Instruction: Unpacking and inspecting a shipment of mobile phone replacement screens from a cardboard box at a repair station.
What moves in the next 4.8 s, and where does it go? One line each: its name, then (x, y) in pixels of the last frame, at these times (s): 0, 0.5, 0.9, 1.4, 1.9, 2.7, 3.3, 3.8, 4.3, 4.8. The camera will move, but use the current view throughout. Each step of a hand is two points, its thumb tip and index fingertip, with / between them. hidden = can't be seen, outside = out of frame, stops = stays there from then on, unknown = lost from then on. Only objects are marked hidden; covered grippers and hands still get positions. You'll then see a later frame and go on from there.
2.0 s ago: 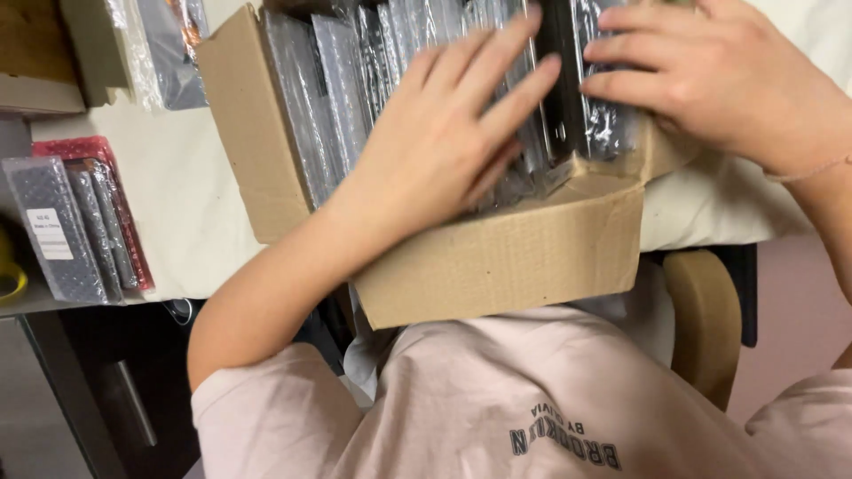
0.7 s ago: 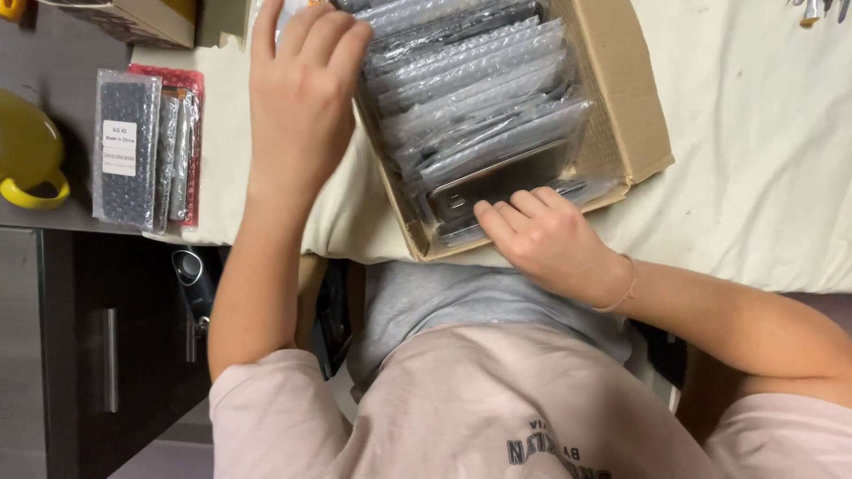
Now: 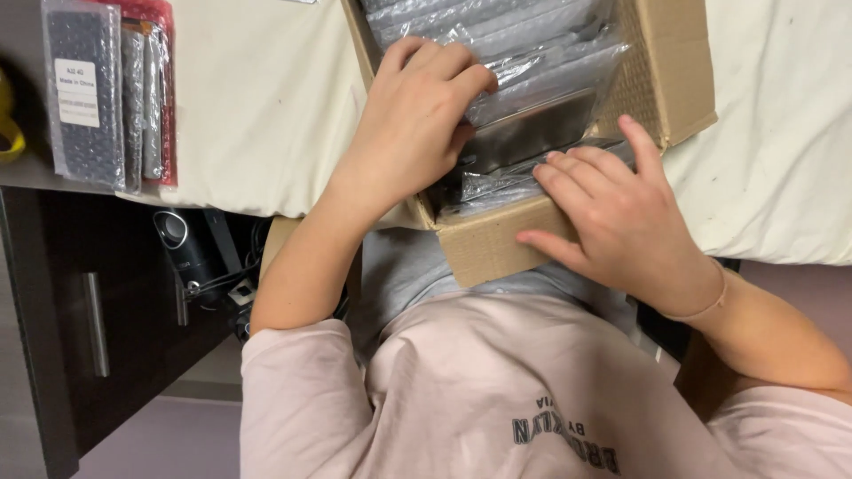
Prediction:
blue phone back cover: hidden hidden hidden hidden hidden (492, 127) (516, 140) (514, 137) (516, 162) (520, 153)
left hand: (458, 122)/(484, 88) (470, 117)/(466, 135) (481, 151)/(483, 162) (474, 126)/(473, 118) (493, 148)/(497, 123) (536, 285)/(514, 179) (520, 239)/(526, 184) (538, 265)/(511, 171) (532, 264)/(513, 174) (533, 260)/(515, 176)
right hand: (521, 224)/(540, 169) (546, 140)/(547, 108) (542, 131)/(560, 143) (572, 132)/(572, 153) (554, 145)/(561, 158) (558, 120)/(548, 99) (570, 119)/(555, 99) (553, 118)/(556, 88) (540, 132)/(570, 127) (527, 156)/(560, 140)

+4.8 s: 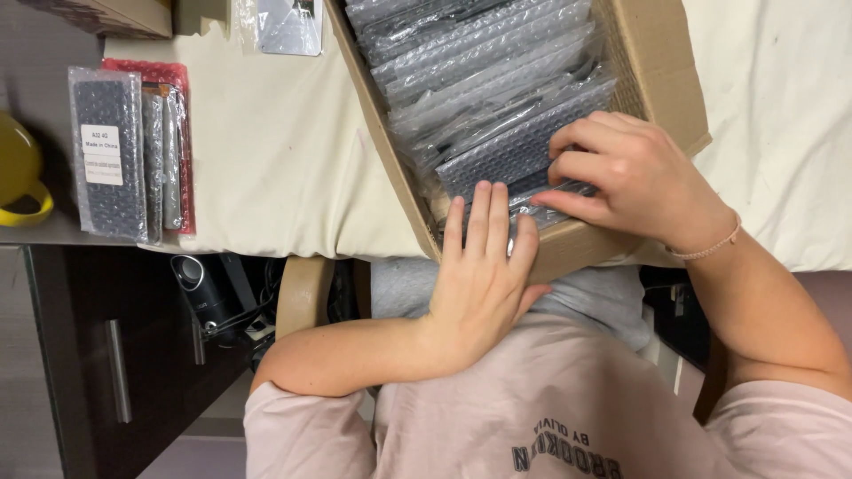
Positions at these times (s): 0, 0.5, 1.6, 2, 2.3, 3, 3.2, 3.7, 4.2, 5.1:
bubble-wrapped grey screen: (523, 144) (523, 144) (508, 159) (514, 172) (620, 102) (766, 107) (538, 137) (527, 174) (511, 188) (510, 187)
left hand: (545, 292)/(522, 214) (563, 292)/(541, 201) (547, 287)/(531, 217) (526, 248)/(526, 212) (550, 275)/(527, 212) (553, 283)/(530, 214) (552, 286)/(528, 214) stops
right hand: (533, 196)/(563, 178) (559, 162)/(555, 140) (530, 128)/(550, 122) (541, 155)/(561, 156) (663, 100)/(661, 64) (755, 79)/(657, 82) (609, 117)/(600, 117) (551, 165)/(539, 162) (557, 129)/(541, 109) (532, 124)/(542, 122)

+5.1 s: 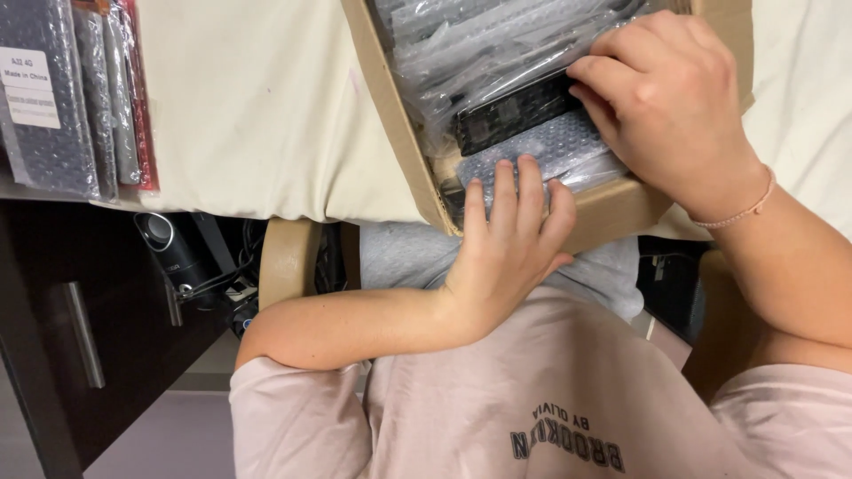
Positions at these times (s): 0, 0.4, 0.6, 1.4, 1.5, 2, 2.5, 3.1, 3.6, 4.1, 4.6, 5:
left hand: (564, 263)/(553, 185) (576, 283)/(556, 176) (573, 293)/(558, 175) (557, 271)/(506, 164) (556, 270)/(506, 165) (529, 288)/(502, 165) (526, 281)/(520, 166) (512, 256)/(507, 158) (431, 116)/(461, 92) (470, 155)/(477, 177) (578, 249)/(519, 137) (557, 237)/(529, 140)
right hand: (567, 73)/(580, 71) (573, 75)/(581, 72) (572, 68)/(589, 79) (608, 138)/(580, 120) (604, 110)/(576, 90) (582, 68)/(582, 73) (607, 82)/(572, 66) (580, 71)/(578, 49) (591, 81)/(599, 95) (602, 112)/(584, 120) (608, 131)/(580, 112) (599, 56)/(573, 51)

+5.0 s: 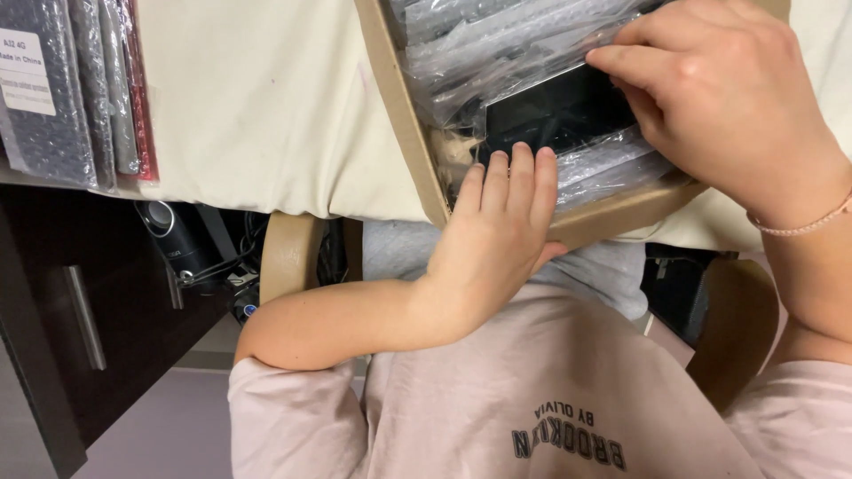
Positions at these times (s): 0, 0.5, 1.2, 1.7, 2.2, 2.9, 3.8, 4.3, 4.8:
black screen in clear plastic bag: hidden hidden hidden hidden hidden hidden hidden (534, 82) (540, 121)
left hand: (566, 249)/(544, 151) (559, 249)/(546, 146) (546, 260)/(544, 163) (563, 249)/(517, 130) (540, 272)/(522, 161) (546, 282)/(535, 178) (540, 289)/(523, 169) (535, 285)/(523, 172) (534, 281)/(520, 168)
right hand: (622, 67)/(596, 59) (608, 98)/(611, 100) (612, 73)/(586, 52) (592, 86)/(599, 64) (588, 102)/(588, 112) (588, 142)/(590, 147) (624, 136)/(593, 122) (595, 94)/(588, 70) (582, 63)/(584, 82)

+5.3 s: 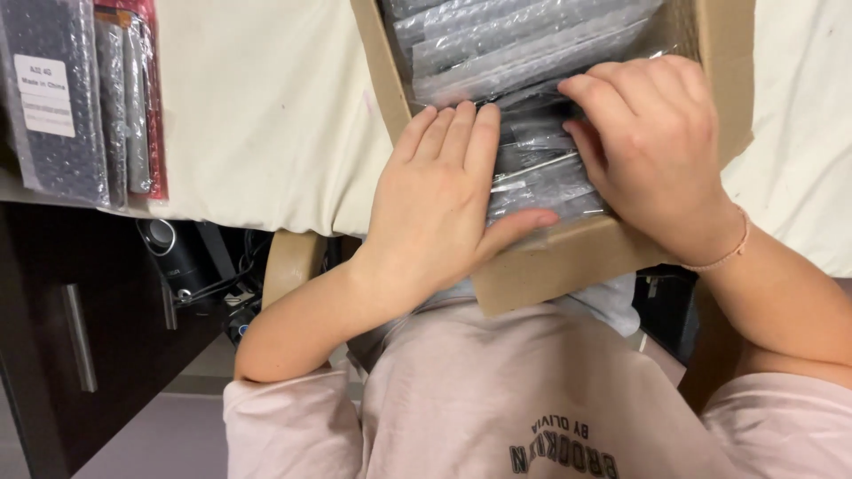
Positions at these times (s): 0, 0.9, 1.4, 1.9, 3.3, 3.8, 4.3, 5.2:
black screen in clear plastic bag: (546, 106) (796, 64) (822, 124) (626, 67) (541, 137) (538, 139) (547, 121) hidden
left hand: (559, 218)/(487, 111) (542, 237)/(466, 174) (542, 231)/(469, 170) (548, 246)/(532, 150) (452, 161)/(475, 155) (496, 108)/(494, 105) (456, 56)/(482, 47) (496, 76)/(490, 70)
right hand: (569, 111)/(571, 94) (806, 58)/(823, 40) outside (696, 15)/(689, 52) (576, 100)/(572, 103) (582, 133)/(580, 141) (592, 170)/(569, 157) (614, 162)/(580, 141)

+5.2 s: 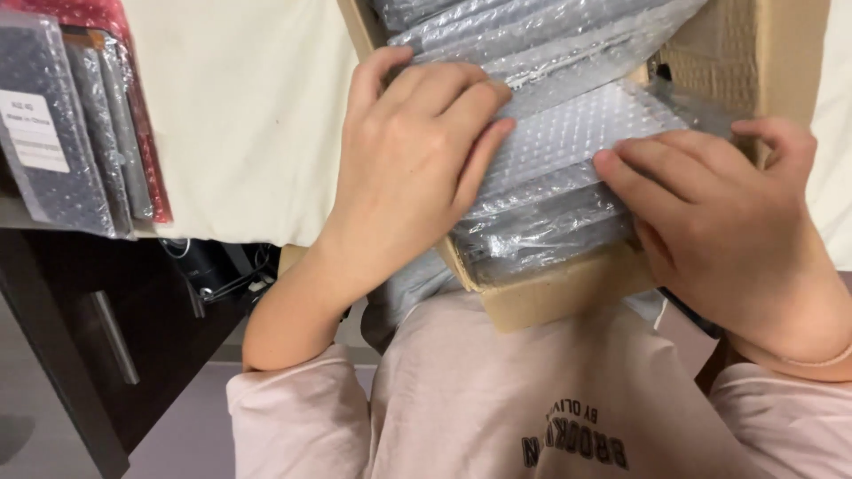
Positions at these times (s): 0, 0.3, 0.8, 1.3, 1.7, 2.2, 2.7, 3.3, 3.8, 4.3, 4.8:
white-framed screen in bubble wrap: hidden hidden (578, 69) (566, 102) (560, 123) (565, 126) (564, 128) (557, 179) (551, 171) stops
left hand: (506, 115)/(500, 104) (464, 103)/(485, 100) (508, 161)/(481, 158) (490, 120)/(493, 110) (496, 104)/(495, 113) (489, 131)/(502, 53) (479, 90)/(495, 91) (521, 227)/(504, 183) (521, 208)/(504, 115) (525, 180)/(511, 123) (490, 137)/(494, 78)
right hand: (644, 189)/(605, 165) (642, 186)/(605, 169) (599, 102)/(608, 70) (591, 85)/(594, 99) (597, 113)/(601, 137) (626, 202)/(587, 171) (628, 192)/(592, 173) (649, 159)/(586, 130) (622, 163)/(560, 134) (635, 160)/(584, 108) (611, 105)/(589, 32)

